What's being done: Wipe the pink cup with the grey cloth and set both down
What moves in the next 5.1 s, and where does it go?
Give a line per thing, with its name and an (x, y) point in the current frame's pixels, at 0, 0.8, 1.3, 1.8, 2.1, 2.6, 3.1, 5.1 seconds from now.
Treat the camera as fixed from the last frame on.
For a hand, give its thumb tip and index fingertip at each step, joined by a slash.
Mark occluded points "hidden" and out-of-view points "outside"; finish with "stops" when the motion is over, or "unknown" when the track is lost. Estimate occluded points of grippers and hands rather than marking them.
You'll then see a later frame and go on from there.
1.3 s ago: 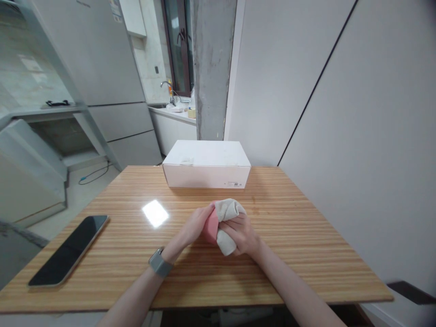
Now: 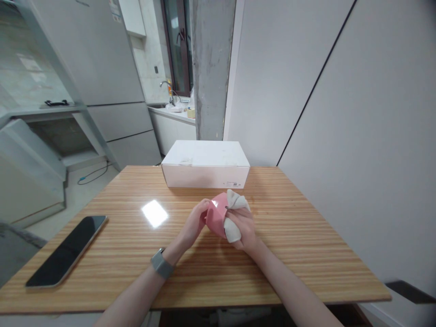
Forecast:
pink faceted cup: (217, 214) (221, 212) (217, 215) (213, 217) (219, 214) (219, 208) (211, 202) (219, 213)
grey cloth: (234, 213) (238, 211) (233, 216) (229, 218) (235, 213) (237, 206) (246, 195) (236, 201)
left hand: (211, 203)/(219, 206) (219, 209)/(222, 205) (217, 206)/(223, 202) (212, 201)/(219, 205) (217, 206)/(223, 204) (230, 225)/(223, 200) (198, 192)/(210, 192) (208, 201)/(215, 203)
right hand: (228, 231)/(218, 217) (232, 224)/(223, 219) (228, 231)/(218, 223) (225, 234)/(217, 228) (229, 227)/(222, 226) (232, 213)/(224, 214) (254, 189)/(250, 186) (234, 198)/(230, 196)

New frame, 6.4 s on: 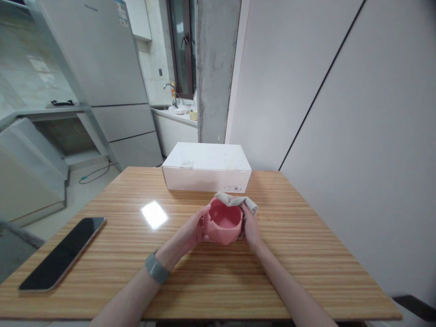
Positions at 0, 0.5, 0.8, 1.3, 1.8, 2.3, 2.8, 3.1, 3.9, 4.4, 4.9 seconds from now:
pink faceted cup: (223, 221) (214, 207) (220, 216) (211, 206) (220, 213) (200, 197) (215, 207) (222, 214) (227, 220) (220, 211) (213, 203)
grey cloth: (240, 204) (232, 208) (240, 207) (231, 209) (241, 212) (225, 224) (230, 233) (226, 246) (237, 246) (242, 217) (229, 232)
left hand: (209, 207)/(220, 212) (208, 204)/(213, 202) (213, 208)/(220, 209) (213, 208)/(210, 198) (227, 234)/(214, 194) (212, 212)/(187, 185) (223, 225)/(207, 190) (229, 237)/(211, 193) (232, 246)/(215, 198) (226, 228)/(210, 194) (223, 218)/(201, 189)
right hand: (239, 201)/(233, 197) (232, 210)/(228, 198) (239, 200)/(232, 197) (231, 211)/(227, 200) (242, 199)/(234, 196) (233, 200)/(219, 204) (235, 200)/(221, 205) (228, 204)/(212, 209) (233, 202)/(222, 204) (245, 196)/(234, 188) (234, 205)/(219, 202)

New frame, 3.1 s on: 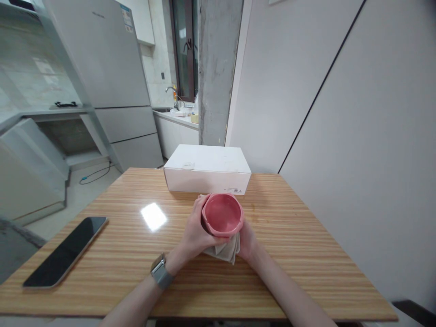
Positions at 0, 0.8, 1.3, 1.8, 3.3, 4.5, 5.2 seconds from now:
pink faceted cup: (222, 215) (226, 221) (220, 213) (213, 204) (256, 213) (275, 211) (275, 211)
grey cloth: (225, 247) (236, 247) (241, 219) (229, 233) (300, 260) stops
left hand: (228, 238)/(212, 195) (232, 247)/(216, 200) (226, 230)/(210, 196) (223, 219)/(202, 191) (263, 233)/(246, 197) (268, 221)/(257, 196) (212, 260)/(207, 271)
right hand: (228, 206)/(213, 210) (233, 204)/(222, 206) (245, 198)/(234, 190) (234, 207)/(219, 204) (286, 282)/(270, 250) (282, 265)/(270, 248) (226, 259)/(227, 267)

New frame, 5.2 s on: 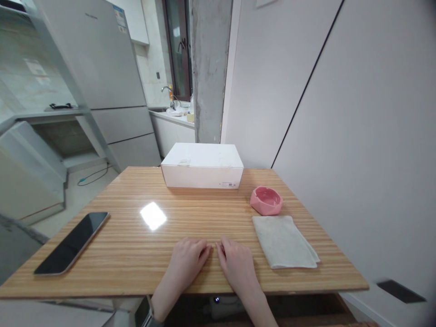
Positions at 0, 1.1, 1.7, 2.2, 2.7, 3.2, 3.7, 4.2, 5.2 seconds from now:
pink faceted cup: (266, 201) (266, 201) (266, 201) (266, 201) (266, 201) (271, 199) (208, 193) (164, 194) (163, 196)
grey cloth: (284, 242) (284, 242) (284, 242) (284, 242) (284, 242) (284, 242) (284, 242) (284, 242) (249, 248)
left hand: (208, 246)/(204, 256) (208, 246)/(205, 255) (209, 247)/(205, 256) (208, 246)/(204, 255) (219, 233)/(215, 243) (289, 207)/(266, 181) (215, 193)/(199, 171) (172, 192)/(154, 177) (220, 235)/(223, 224)
right hand: (221, 244)/(221, 252) (219, 246)/(220, 253) (219, 246)/(221, 253) (219, 246)/(221, 254) (221, 247)/(220, 253) (228, 256)/(224, 257) (222, 248)/(221, 255) (220, 247)/(221, 257) (241, 264)/(232, 252)

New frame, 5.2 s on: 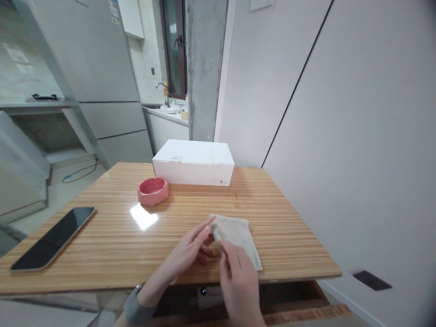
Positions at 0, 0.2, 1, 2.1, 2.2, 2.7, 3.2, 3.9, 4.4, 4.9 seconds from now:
pink faceted cup: (153, 191) (153, 191) (153, 191) (153, 191) (153, 191) (153, 191) (153, 191) (157, 190) (198, 191) (196, 192)
grey cloth: (235, 239) (210, 247) (112, 245) stops
left hand: (208, 227)/(212, 218) (198, 244)/(201, 229) (140, 230)/(140, 220) (192, 238)/(188, 252) (192, 238)/(188, 252) (191, 238)/(188, 251) (192, 242)/(189, 253) (166, 190)/(152, 176) (204, 195)/(192, 170) (194, 208)/(184, 185)
right hand: (227, 253)/(218, 243) (199, 281)/(192, 263) (233, 242)/(229, 242) (215, 240)/(216, 249) (215, 240)/(216, 249) (215, 240)/(216, 250) (214, 240)/(216, 249) (216, 240)/(217, 251) stops

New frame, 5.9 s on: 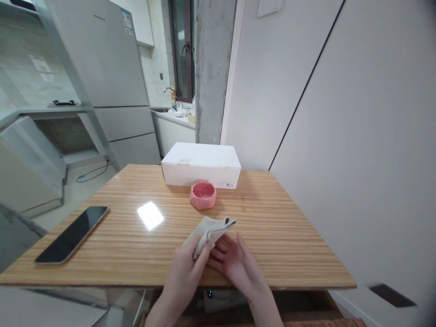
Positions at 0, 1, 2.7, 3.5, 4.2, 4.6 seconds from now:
pink faceted cup: (203, 195) (206, 194) (207, 200) (207, 206) (201, 220) (210, 204)
grey cloth: (210, 233) (240, 200) (222, 200) (221, 205) (216, 218) (224, 204)
left hand: (210, 243)/(213, 247) (214, 206)/(203, 183) (206, 193)/(216, 193) (206, 199)/(213, 205) (207, 200)/(214, 205) (208, 201)/(214, 199)
right hand: (237, 231)/(217, 232) (246, 190)/(241, 189) (212, 220)/(207, 200) (212, 225)/(205, 211) (210, 232)/(202, 226) (216, 222)/(209, 210)

